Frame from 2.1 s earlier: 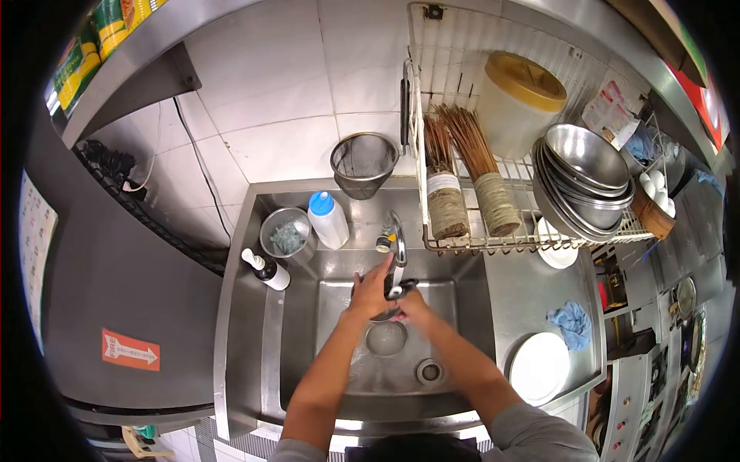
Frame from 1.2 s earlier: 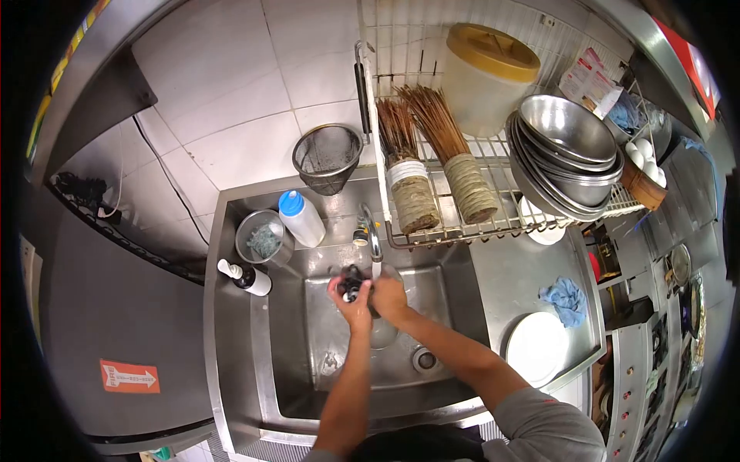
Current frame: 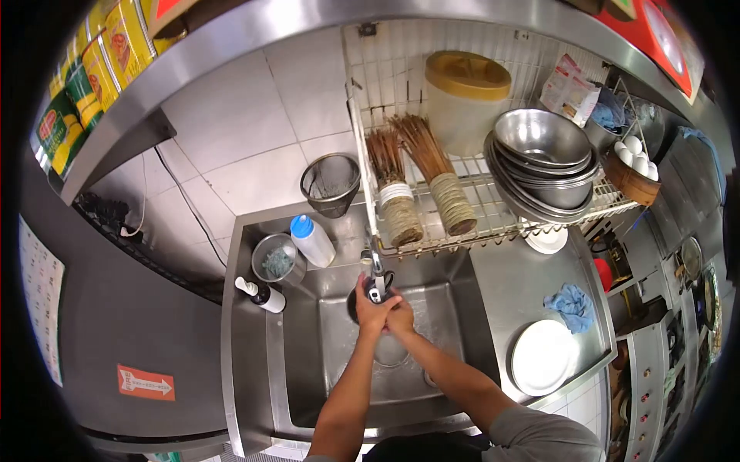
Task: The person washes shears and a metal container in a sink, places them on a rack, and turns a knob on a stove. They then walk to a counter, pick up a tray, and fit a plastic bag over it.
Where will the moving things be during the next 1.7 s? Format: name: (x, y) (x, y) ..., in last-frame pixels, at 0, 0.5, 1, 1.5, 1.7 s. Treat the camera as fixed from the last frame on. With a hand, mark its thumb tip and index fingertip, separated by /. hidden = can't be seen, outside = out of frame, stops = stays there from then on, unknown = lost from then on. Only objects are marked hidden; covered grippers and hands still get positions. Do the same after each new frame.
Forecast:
black-handled kitchen shears: (377, 286) (366, 322) (346, 326) (366, 340) (379, 334)
small cylindrical metal container: (365, 304) (409, 308) (402, 327) (415, 340) (440, 345)
left hand: (396, 296)/(359, 274) (394, 310)/(379, 303) (358, 317)/(367, 310) (398, 339)/(394, 324) (414, 329)/(419, 317)
right hand: (386, 300)/(387, 287) (395, 341)/(383, 325) (392, 353)/(376, 335) (402, 374)/(384, 360) (425, 372)/(414, 355)

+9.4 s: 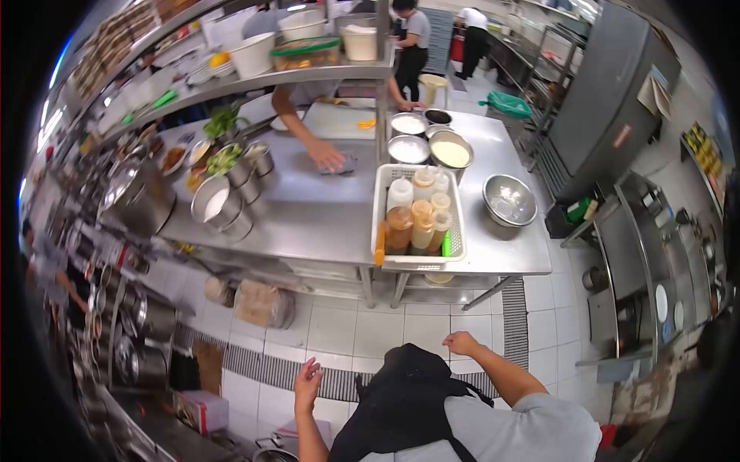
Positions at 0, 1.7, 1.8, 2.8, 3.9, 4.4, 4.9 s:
left hand: (322, 371)/(313, 358) (252, 376)/(248, 371) (239, 375)/(237, 371) (349, 329)/(345, 326) (394, 330)/(390, 331) (468, 378)/(467, 386) (453, 380)/(451, 387)
right hand: (447, 342)/(444, 342) (355, 291)/(362, 295) (349, 291)/(355, 294) (495, 351)/(495, 354) (511, 191)/(509, 189) (460, 125)/(459, 123) (444, 123)/(441, 119)

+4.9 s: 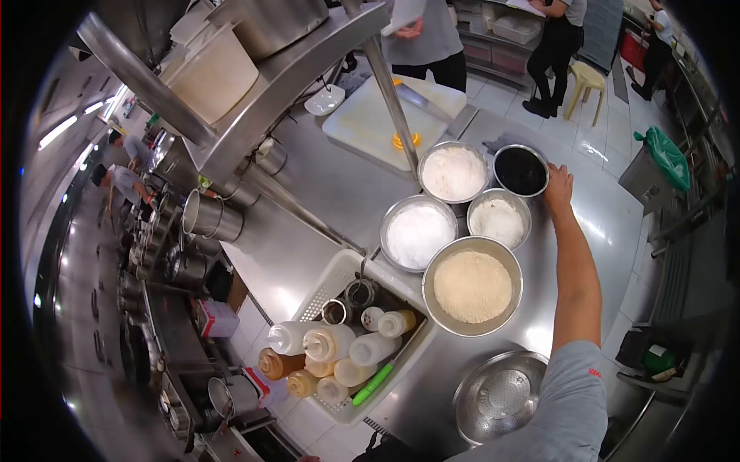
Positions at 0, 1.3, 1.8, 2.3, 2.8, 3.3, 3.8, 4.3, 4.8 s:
grey cleaning cloth: (504, 143) outside hidden hidden hidden hidden hidden hidden hidden
left hand: (315, 458)/(315, 458) (282, 411)/(283, 409) (272, 419)/(274, 417) (256, 420)/(257, 418) (236, 397)/(239, 396) (209, 341)/(213, 341) (231, 369)/(235, 367) (267, 408)/(269, 405) (297, 460)/(299, 459)
right hand: (546, 175)/(545, 165) outside (370, 426)/(374, 418) (260, 377)/(265, 376) (228, 355)/(232, 352) (231, 353)/(237, 352) (238, 320)/(242, 318) (224, 358)/(227, 357) (247, 414)/(249, 411)

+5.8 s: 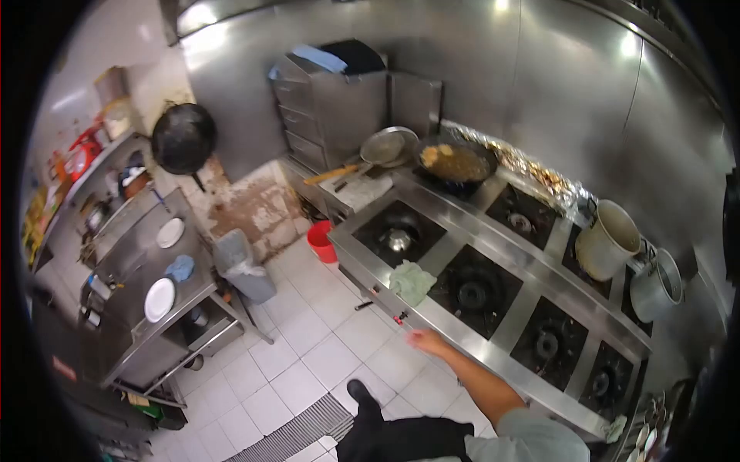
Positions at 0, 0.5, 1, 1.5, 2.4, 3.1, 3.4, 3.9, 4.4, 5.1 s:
fine mesh skimmer with wire handle: (383, 148) (383, 148) (383, 148) (382, 147) (448, 125) (472, 134) (478, 132) (454, 140) (443, 135) (439, 135)
left hand: outside/(328, 459) (249, 369)/(249, 366) (314, 245)/(313, 243) (336, 187)/(331, 187) (341, 217)/(347, 215) (306, 281)/(307, 282) (300, 293)/(301, 294) (292, 300)/(291, 301) stops
right hand: (409, 337)/(408, 336) (394, 321)/(408, 323) (395, 323)/(411, 323) (390, 317)/(398, 320) (439, 165)/(442, 170) (465, 162)/(468, 170) (468, 159)/(471, 168) (454, 166)/(454, 173) (445, 163)/(443, 169) (442, 173)/(443, 179)

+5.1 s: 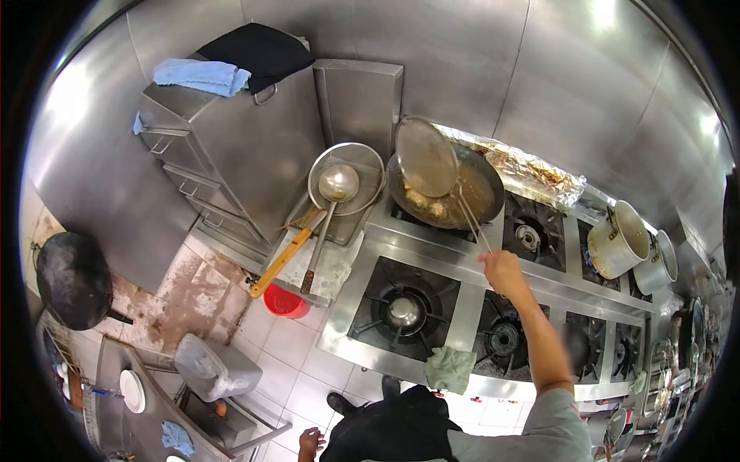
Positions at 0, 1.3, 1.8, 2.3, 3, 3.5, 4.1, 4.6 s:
fine mesh skimmer with wire handle: (427, 158) (419, 159) (450, 154) (360, 164) hidden hidden hidden hidden
left hand: (318, 428)/(317, 425) (307, 424)/(307, 422) (284, 419)/(286, 418) (281, 398)/(283, 397) (306, 391)/(308, 389) unknown
right hand: (483, 256)/(482, 260) (463, 253)/(459, 258) (467, 256)/(461, 260) (368, 265)/(361, 270) (364, 378)/(367, 384) unknown

